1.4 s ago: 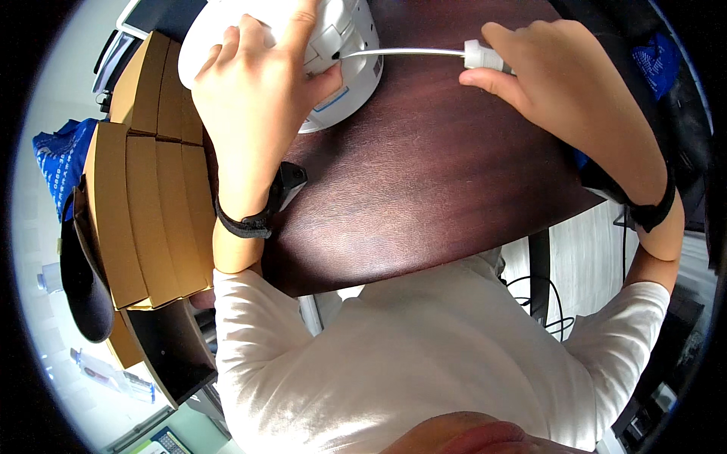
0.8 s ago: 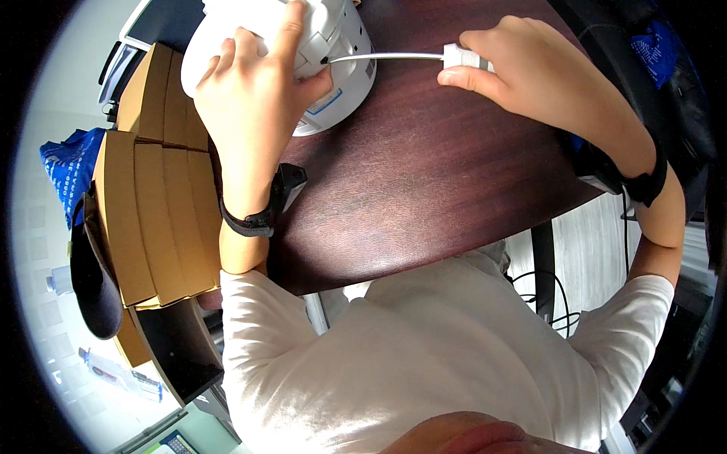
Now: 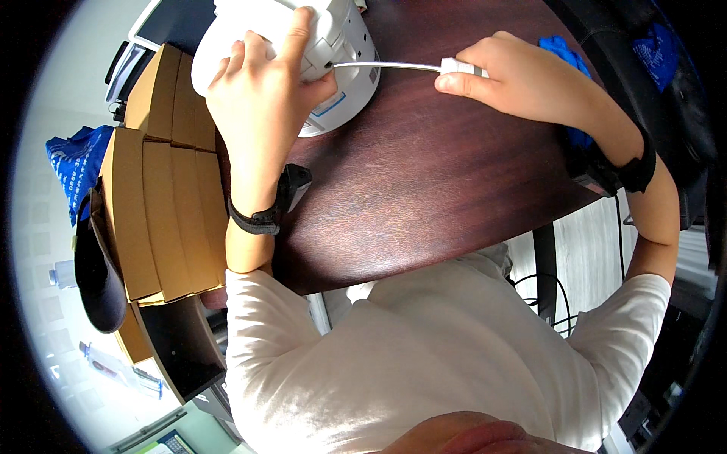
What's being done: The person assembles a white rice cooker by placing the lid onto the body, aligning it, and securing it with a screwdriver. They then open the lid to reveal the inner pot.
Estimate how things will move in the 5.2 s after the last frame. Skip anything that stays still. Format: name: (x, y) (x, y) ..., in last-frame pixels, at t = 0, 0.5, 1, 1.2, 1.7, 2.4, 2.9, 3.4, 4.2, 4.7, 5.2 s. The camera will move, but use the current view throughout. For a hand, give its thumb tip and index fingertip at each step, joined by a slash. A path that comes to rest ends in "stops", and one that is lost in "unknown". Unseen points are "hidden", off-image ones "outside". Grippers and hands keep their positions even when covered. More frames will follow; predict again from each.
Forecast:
white rice cooker body: (344, 84) (344, 77) (343, 74) (331, 74) (327, 72) (330, 69) (317, 98) (309, 98) (316, 95) (311, 91) (301, 85)
white rice cooker lid: (267, 25) (263, 29) (257, 33) (251, 36) (249, 39) (255, 36) (266, 47) (268, 44) (272, 41) (269, 33) (266, 35)
gray and white screwdriver: (445, 68) (469, 78) (491, 47) (490, 49) (475, 54) (439, 67) (419, 74) stops
left hand: (322, 71)/(316, 6) (328, 71)/(322, 4) (323, 58)/(301, 10) (312, 68)/(290, 14) (317, 74)/(297, 11) (324, 63)/(305, 8) (291, 123)/(273, 67) (296, 127)/(252, 60) (322, 98)/(292, 34) (297, 105)/(265, 46) (253, 6)/(236, 26)
right hand: (435, 84)/(476, 92) (470, 82)/(502, 101) (495, 33)/(483, 63) (496, 38)/(483, 64) (474, 54)/(470, 68) (428, 63)/(438, 39) (359, 57)/outside (348, 76)/(305, 14) (350, 77)/(311, 11) (375, 50)/outside (452, 33)/(458, 63)

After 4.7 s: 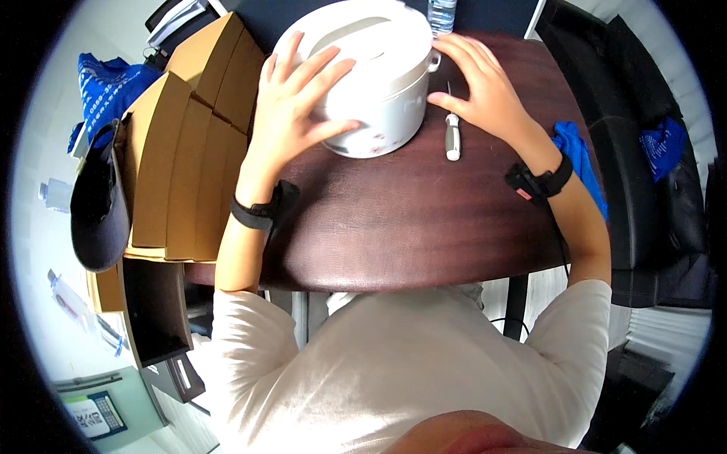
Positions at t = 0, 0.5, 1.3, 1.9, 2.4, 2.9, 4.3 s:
white rice cooker lid: (354, 51) (353, 52) (347, 59) (272, 33) (180, 78) (192, 63) (349, 59)
left hand: (356, 121)/(352, 62) (356, 24)/(327, 31) (390, 5)/(359, 30) outside (177, 114)/(161, 93) (182, 88)/(171, 68) (352, 37)/(340, 15)
right hand: (431, 98)/(436, 46) (487, 99)/(484, 124) (512, 89)/(488, 109) stops

